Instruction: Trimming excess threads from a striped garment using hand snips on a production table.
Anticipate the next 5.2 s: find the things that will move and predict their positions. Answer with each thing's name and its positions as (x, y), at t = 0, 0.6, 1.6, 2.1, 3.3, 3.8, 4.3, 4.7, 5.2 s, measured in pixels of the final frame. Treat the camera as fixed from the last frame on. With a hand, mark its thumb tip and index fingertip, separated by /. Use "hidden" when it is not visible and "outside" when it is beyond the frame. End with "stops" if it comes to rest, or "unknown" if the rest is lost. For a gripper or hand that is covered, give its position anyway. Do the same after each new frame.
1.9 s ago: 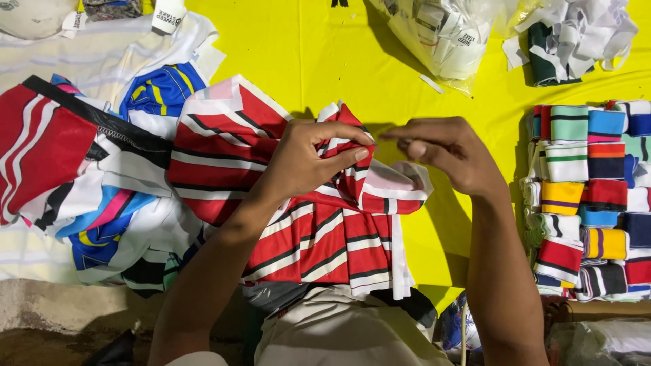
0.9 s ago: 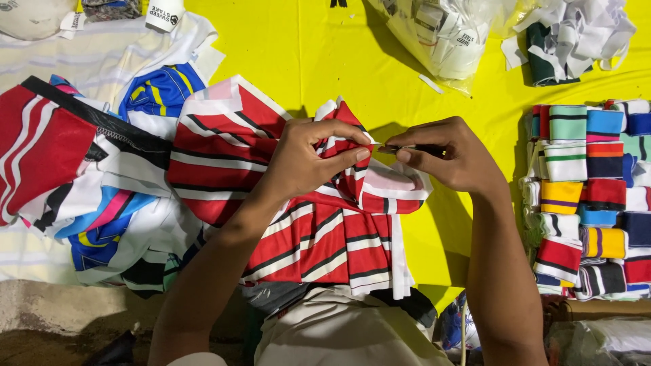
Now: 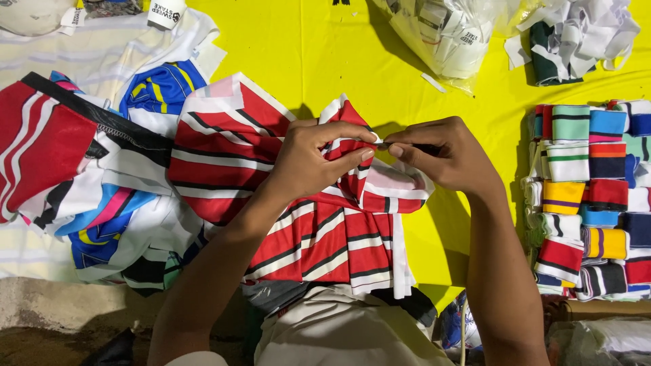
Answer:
red-handled thread snips: (407, 146) (408, 147) (407, 125) (426, 115) (410, 143) (413, 145) (415, 144) (413, 145) (410, 147)
left hand: (369, 151)/(374, 137) (369, 151)/(376, 135) (371, 160)/(375, 128) (349, 145)/(374, 161) (369, 147)/(372, 137) stops
right hand: (396, 147)/(379, 147) (394, 145)/(377, 143) (380, 146)/(382, 145) (398, 137)/(397, 135) (403, 143)/(379, 137) (401, 149)/(382, 143) (401, 146)/(382, 143) (401, 147)/(383, 145) (391, 150)/(380, 150)

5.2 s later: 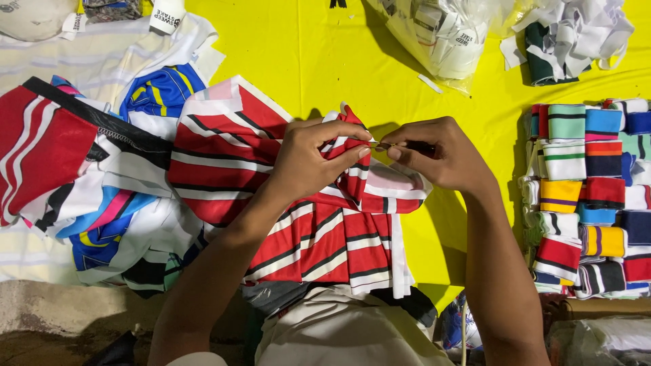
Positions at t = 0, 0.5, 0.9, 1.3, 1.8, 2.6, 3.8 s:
red-handled thread snips: (407, 146) (405, 147) (405, 146) (406, 146) (411, 128) (424, 118) (417, 121)
left hand: (365, 147)/(371, 135) (368, 148)/(374, 134) (367, 148)/(375, 134) (367, 149)/(375, 134) (359, 142)/(372, 129) (351, 148)/(345, 144) (372, 164)/(377, 156)
right hand: (388, 150)/(377, 150) (385, 147)/(373, 148) (385, 147)/(371, 146) (386, 146)/(372, 145) (409, 132)/(392, 126) (397, 145)/(396, 138) (389, 148)/(389, 132)

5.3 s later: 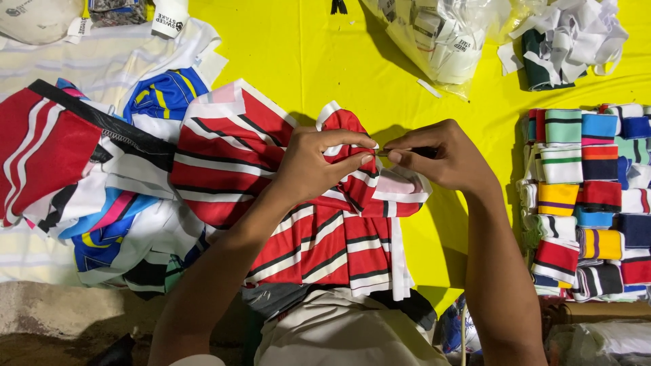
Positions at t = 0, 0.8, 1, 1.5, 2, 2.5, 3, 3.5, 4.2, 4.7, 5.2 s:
red-handled thread snips: (411, 151) (407, 152) (407, 153) (407, 152) (410, 133) (414, 127) (418, 126) (418, 117) (410, 154) stops
left hand: (368, 155)/(375, 142) (372, 156)/(378, 142) (373, 157)/(378, 142) (372, 157)/(378, 142) (369, 154)/(380, 132) (365, 153)/(375, 115) (365, 160)/(382, 159) (355, 144)/(384, 149) (361, 152)/(372, 141) (364, 153)/(371, 142) (365, 157)/(376, 141)
right hand: (396, 154)/(381, 152) (383, 153)/(372, 156) (383, 153)/(374, 156) (383, 152)/(375, 156) (415, 133)/(392, 129) (387, 145)/(388, 141) (390, 147)/(391, 139) (384, 134)/(383, 117) (396, 160)/(378, 155) stops

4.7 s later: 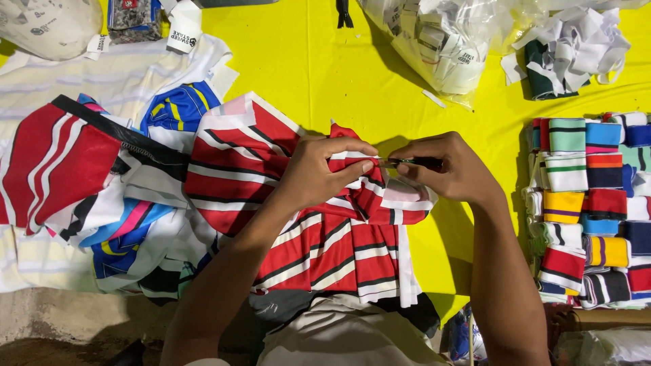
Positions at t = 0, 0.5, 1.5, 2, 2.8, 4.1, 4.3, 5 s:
red-handled thread snips: (414, 162) (414, 163) (415, 164) (415, 164) (419, 144) (421, 138) (428, 128) (414, 160)
left hand: (370, 163)/(377, 152) (371, 167)/(382, 151) (373, 169)/(385, 154) (374, 169)/(384, 154) (371, 168)/(383, 142) (377, 177)/(393, 156) (369, 167)/(385, 167) (368, 158)/(373, 140)
right hand: (402, 167)/(386, 161) (398, 166)/(386, 164) (390, 166)/(381, 167) (390, 166)/(382, 166) (423, 136)/(398, 139) (391, 155)/(393, 151) (398, 154)/(401, 144) (399, 164)/(381, 157)

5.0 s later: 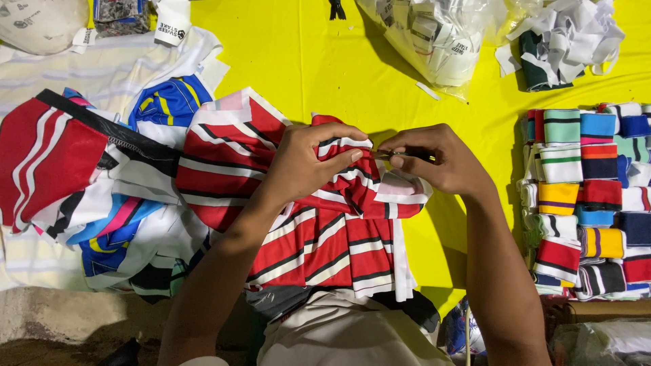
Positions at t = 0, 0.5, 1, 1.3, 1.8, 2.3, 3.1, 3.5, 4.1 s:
red-handled thread snips: (408, 153) (407, 152) (406, 153) (407, 154) (406, 154) (407, 154) (393, 134) (421, 128) (418, 124)
left hand: (361, 151)/(367, 133) (362, 152)/(367, 133) (365, 155)/(371, 137) (367, 157)/(373, 138) (367, 159)/(374, 140) (369, 159)/(376, 140) (356, 159)/(372, 124) (349, 150)/(349, 143) (372, 174)/(387, 159)
right hand: (393, 157)/(375, 150) (390, 154)/(375, 151) (387, 156)/(374, 154) (383, 158)/(373, 158) (382, 158)/(372, 158) (382, 157)/(374, 160) (385, 145)/(375, 151) (390, 150)/(390, 143) (392, 142)/(389, 137)

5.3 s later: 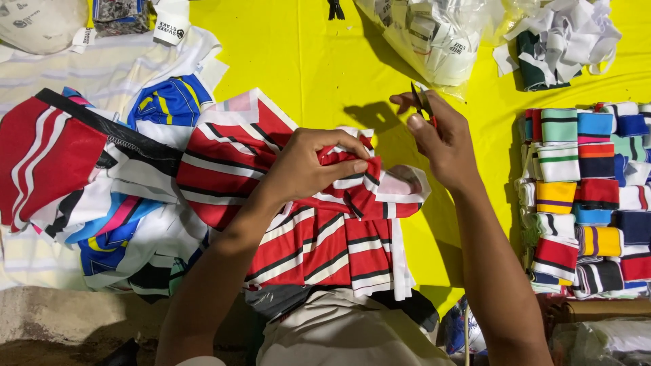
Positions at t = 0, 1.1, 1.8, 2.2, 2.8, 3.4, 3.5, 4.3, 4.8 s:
red-handled thread snips: (424, 108) (408, 153) (404, 154) (404, 154) (419, 148) (420, 125) (417, 123) (431, 115) (435, 112)
left hand: (367, 164)/(369, 156) (361, 156)/(366, 139) (369, 159)/(374, 142) (370, 160)/(374, 142) (359, 154)/(370, 140) (343, 129)/(362, 101) (341, 130)/(368, 116) (361, 165)/(372, 159) (361, 165)/(369, 154)
right hand: (412, 112)/(394, 101) (394, 153)/(378, 153) (382, 155)/(371, 161) (383, 155)/(374, 160) (403, 153)/(388, 150) (389, 151)/(391, 141) (389, 150)/(389, 141) (411, 140)/(405, 132) (414, 135)/(410, 126)

